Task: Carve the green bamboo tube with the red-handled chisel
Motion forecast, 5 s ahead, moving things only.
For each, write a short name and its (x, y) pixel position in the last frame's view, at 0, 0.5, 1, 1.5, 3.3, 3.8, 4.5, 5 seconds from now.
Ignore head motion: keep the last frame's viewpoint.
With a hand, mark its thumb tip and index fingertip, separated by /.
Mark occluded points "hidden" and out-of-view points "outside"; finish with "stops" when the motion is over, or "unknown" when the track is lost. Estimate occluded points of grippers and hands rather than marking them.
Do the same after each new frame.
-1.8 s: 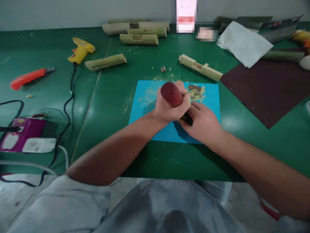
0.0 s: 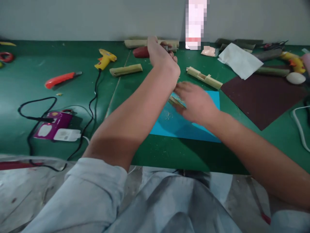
red-handled chisel: (151, 51) (139, 44) (123, 47) (102, 35) (123, 25) (127, 59) (170, 87) (177, 90)
green bamboo tube: (178, 104) (178, 104) (178, 104) (178, 104) (178, 104) (178, 104) (178, 104) (191, 113)
left hand: (156, 37)/(161, 48) (147, 30)/(153, 39) (130, 33)/(134, 42) (109, 17)/(113, 27) (90, 13)/(113, 20) (144, 50)/(151, 71) (188, 80)/(183, 95) (194, 87)/(185, 98)
right hand: (172, 110)/(167, 101) (174, 140)/(167, 121) (158, 187)/(149, 155) (133, 153)/(127, 124) unknown

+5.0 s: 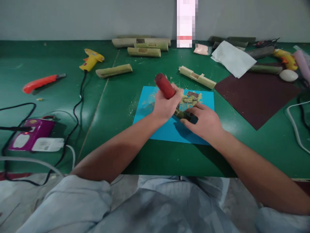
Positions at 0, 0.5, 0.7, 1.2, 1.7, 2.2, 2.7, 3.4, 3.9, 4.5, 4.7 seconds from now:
red-handled chisel: (168, 91) (171, 94) (171, 95) (171, 96) (173, 93) (170, 91) (174, 97) (169, 93) (166, 89) (171, 94) (172, 94)
left hand: (186, 88)/(177, 99) (191, 91)/(180, 101) (190, 91)/(181, 102) (190, 92)/(181, 102) (186, 96)/(179, 102) (187, 91)/(180, 100) (188, 97)/(179, 106) (187, 92)/(178, 102) (182, 83)/(175, 97) (188, 93)/(180, 103) (189, 93)/(179, 102)

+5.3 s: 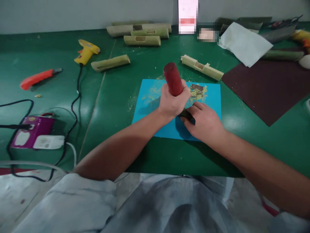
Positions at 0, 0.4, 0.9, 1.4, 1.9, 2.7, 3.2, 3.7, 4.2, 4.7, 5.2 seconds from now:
red-handled chisel: (175, 86) (171, 88) (172, 86) (166, 85) (173, 87) (160, 83) (168, 88) (170, 95) (168, 88) stops
left hand: (197, 86)/(180, 98) (192, 83)/(181, 97) (193, 86)/(182, 99) (189, 83)/(180, 97) (193, 89)/(179, 103) (183, 78)/(177, 94) (191, 86)/(181, 97) (190, 90)/(183, 101) (187, 90)/(179, 104) (191, 81)/(183, 97) (192, 83)/(182, 98)

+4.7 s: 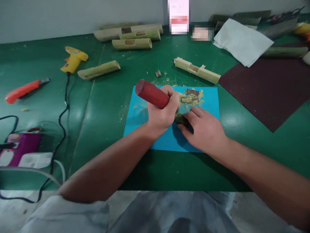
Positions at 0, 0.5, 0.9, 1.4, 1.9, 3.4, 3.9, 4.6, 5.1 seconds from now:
red-handled chisel: (158, 98) (158, 97) (154, 92) (160, 95) (155, 94) (154, 93) (163, 94) (160, 96) (168, 90)
left hand: (183, 90)/(176, 106) (185, 92)/(175, 108) (178, 85)/(172, 102) (188, 93)/(173, 109) (179, 86)/(171, 103) (179, 87)/(173, 105) (179, 96)/(172, 108) (181, 94)/(173, 107) (183, 97)/(174, 106)

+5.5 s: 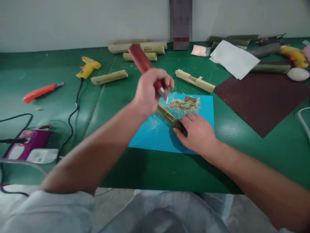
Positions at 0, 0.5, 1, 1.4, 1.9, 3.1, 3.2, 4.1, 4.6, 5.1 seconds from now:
red-handled chisel: (148, 71) (161, 17) (154, 48) (143, 93) (155, 105) (158, 111) (158, 111) (158, 109) (158, 108) (156, 100)
green bamboo tube: (170, 118) (168, 116) (169, 118) (171, 121) (175, 124) (176, 125) (176, 125) (176, 126) (176, 125) (176, 123)
left hand: (167, 71)/(165, 82) (170, 16)/(176, 20) unknown

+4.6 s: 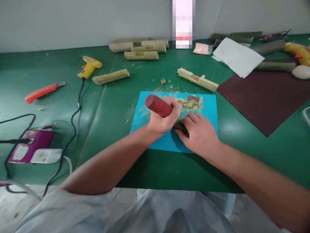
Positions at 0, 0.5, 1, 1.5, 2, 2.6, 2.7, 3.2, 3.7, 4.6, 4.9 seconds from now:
red-handled chisel: (162, 108) (159, 100) (162, 104) (160, 105) (161, 105) (160, 105) (161, 100) (164, 101) (164, 108) (165, 106) (166, 99)
left hand: (183, 104)/(176, 115) (176, 101)/(171, 111) (181, 99)/(176, 113) (179, 101)/(175, 112) (180, 100)/(175, 108) (177, 106)/(172, 115) (178, 105)/(172, 114) (184, 99)/(176, 109) (186, 105)/(176, 116) (188, 103)/(175, 115) (186, 104)/(173, 114)

